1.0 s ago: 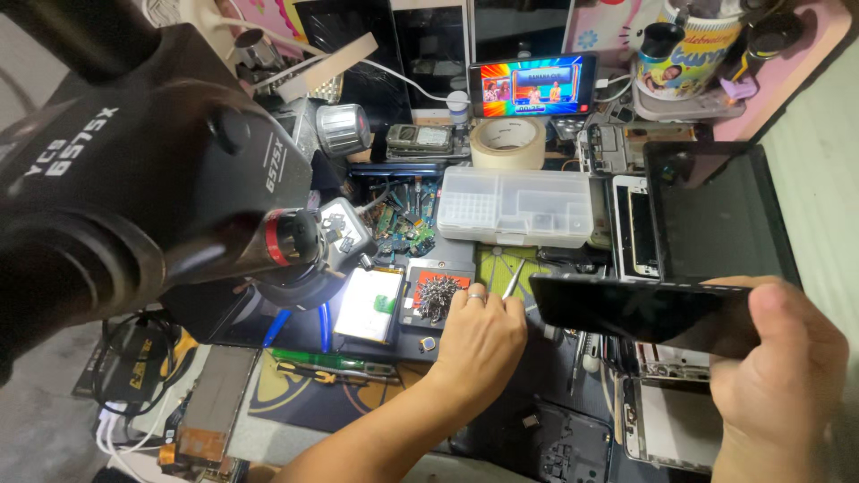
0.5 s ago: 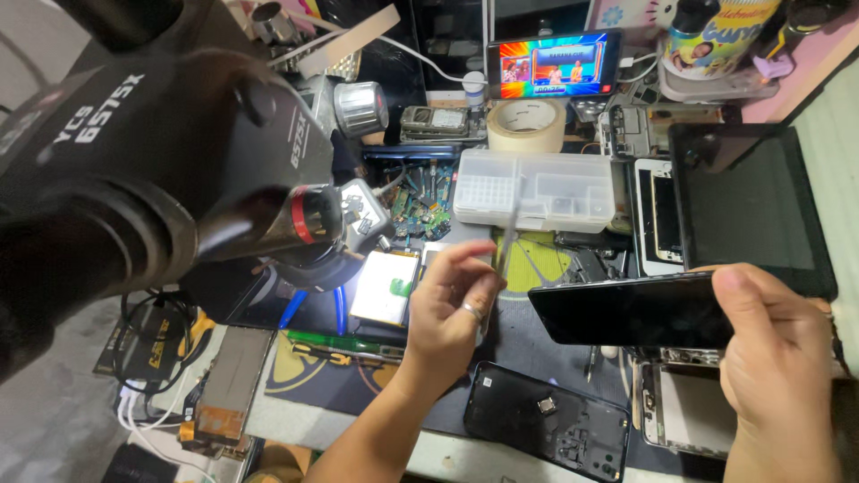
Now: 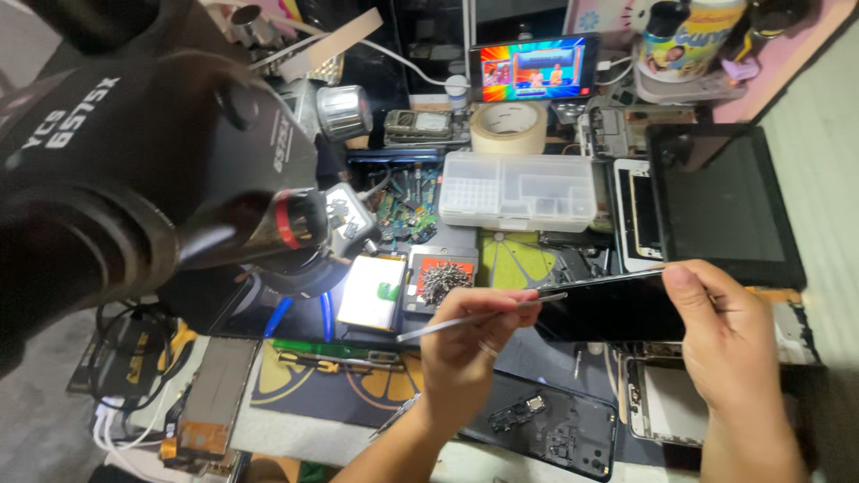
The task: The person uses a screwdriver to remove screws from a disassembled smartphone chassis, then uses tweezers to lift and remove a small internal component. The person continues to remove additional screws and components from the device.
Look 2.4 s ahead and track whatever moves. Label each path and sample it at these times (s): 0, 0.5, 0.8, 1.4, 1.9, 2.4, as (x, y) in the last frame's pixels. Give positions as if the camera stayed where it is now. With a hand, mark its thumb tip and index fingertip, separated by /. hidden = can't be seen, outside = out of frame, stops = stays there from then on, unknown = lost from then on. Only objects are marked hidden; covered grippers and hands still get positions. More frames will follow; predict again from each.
metal tweezers: (481, 317) (510, 347) (490, 335) (469, 341) (489, 340) (498, 359)
left hand: (511, 318)/(512, 304) (552, 324)/(552, 312) (536, 315)/(528, 306) (521, 321)/(508, 309) (536, 321)/(525, 311) (548, 321)/(530, 318)
right hand: (675, 271)/(662, 273) (675, 270)/(642, 282) (666, 271)/(647, 274) (673, 266)/(655, 274) (681, 267)/(664, 270) (683, 266)/(671, 271)

